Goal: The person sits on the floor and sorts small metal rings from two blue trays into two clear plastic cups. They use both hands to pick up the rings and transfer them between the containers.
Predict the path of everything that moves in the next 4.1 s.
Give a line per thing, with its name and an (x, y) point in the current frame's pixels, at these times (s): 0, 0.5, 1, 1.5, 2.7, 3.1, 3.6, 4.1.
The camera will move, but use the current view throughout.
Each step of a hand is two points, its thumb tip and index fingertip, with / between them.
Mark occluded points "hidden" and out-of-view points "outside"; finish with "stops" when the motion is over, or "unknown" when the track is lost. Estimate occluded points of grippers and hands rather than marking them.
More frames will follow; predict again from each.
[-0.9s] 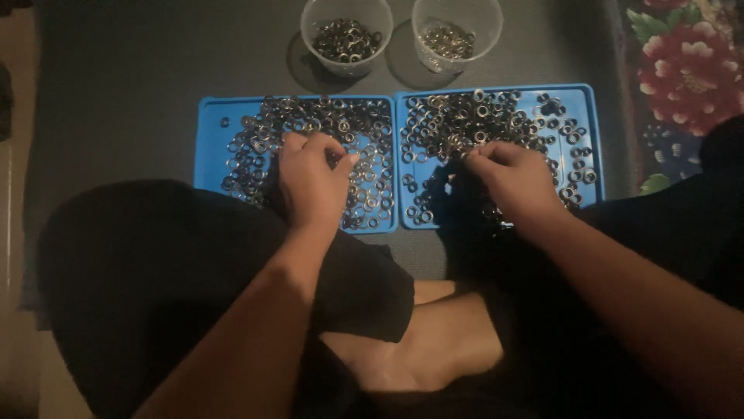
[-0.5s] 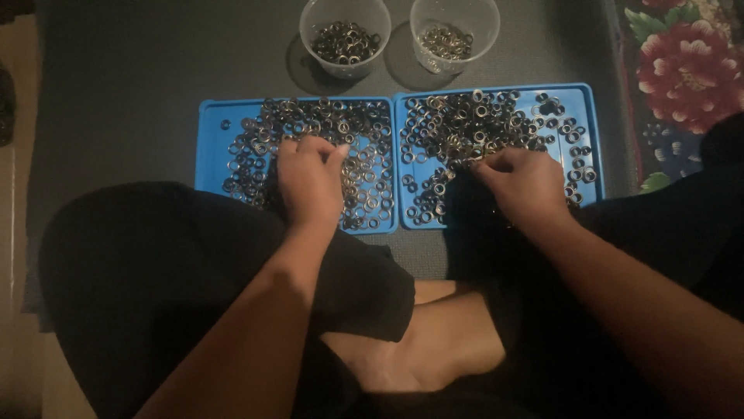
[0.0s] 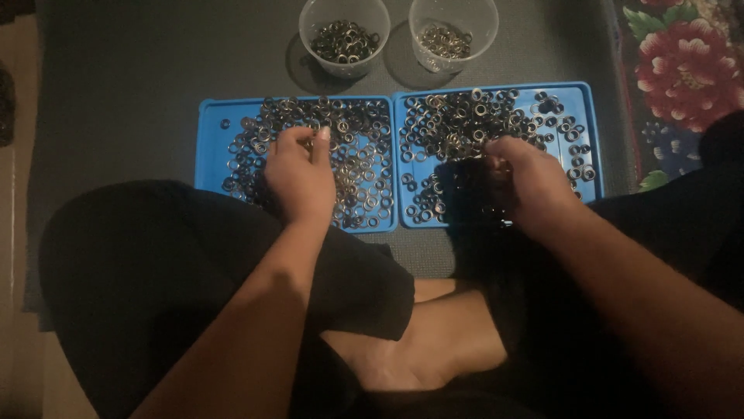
small dark metal ring: (488, 152) (472, 148) (443, 170) (437, 175) (438, 177) (439, 162) (342, 60) hidden
small dark metal ring: (407, 178) (407, 178) (410, 174) (414, 168) (356, 21) hidden hidden hidden
left hand: (323, 132)/(308, 137) (399, 185)/(396, 169) (421, 184)/(418, 156) (422, 171)/(417, 160) (355, 35)/(351, 6) (335, 120)/(327, 110) (328, 174)/(332, 159) (337, 166)/(338, 162)
right hand: (487, 146)/(483, 154) (476, 151)/(472, 154) (451, 169)/(442, 167) (442, 175)/(434, 177) (454, 186)/(443, 178) (448, 167)/(444, 168) (351, 62)/(350, 54) (378, 72)/(385, 64)

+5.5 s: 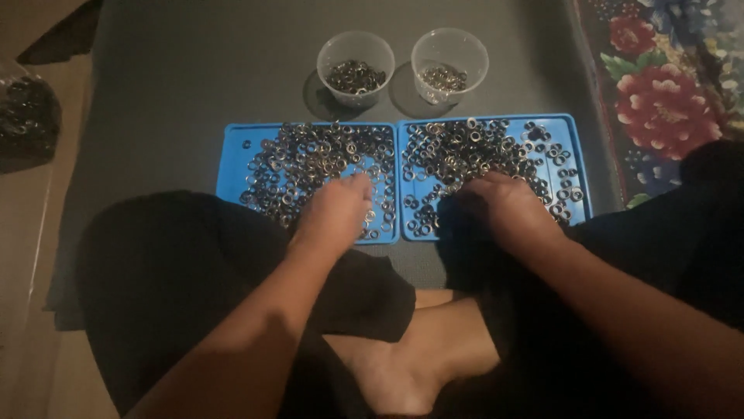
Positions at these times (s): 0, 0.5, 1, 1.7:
left hand: (364, 208)/(361, 201) (358, 198)/(363, 184) (355, 187)/(357, 179) (362, 193)/(354, 194)
right hand: (475, 203)/(464, 198) (477, 202)/(474, 196) (495, 178)/(488, 172) (472, 200)/(470, 193)

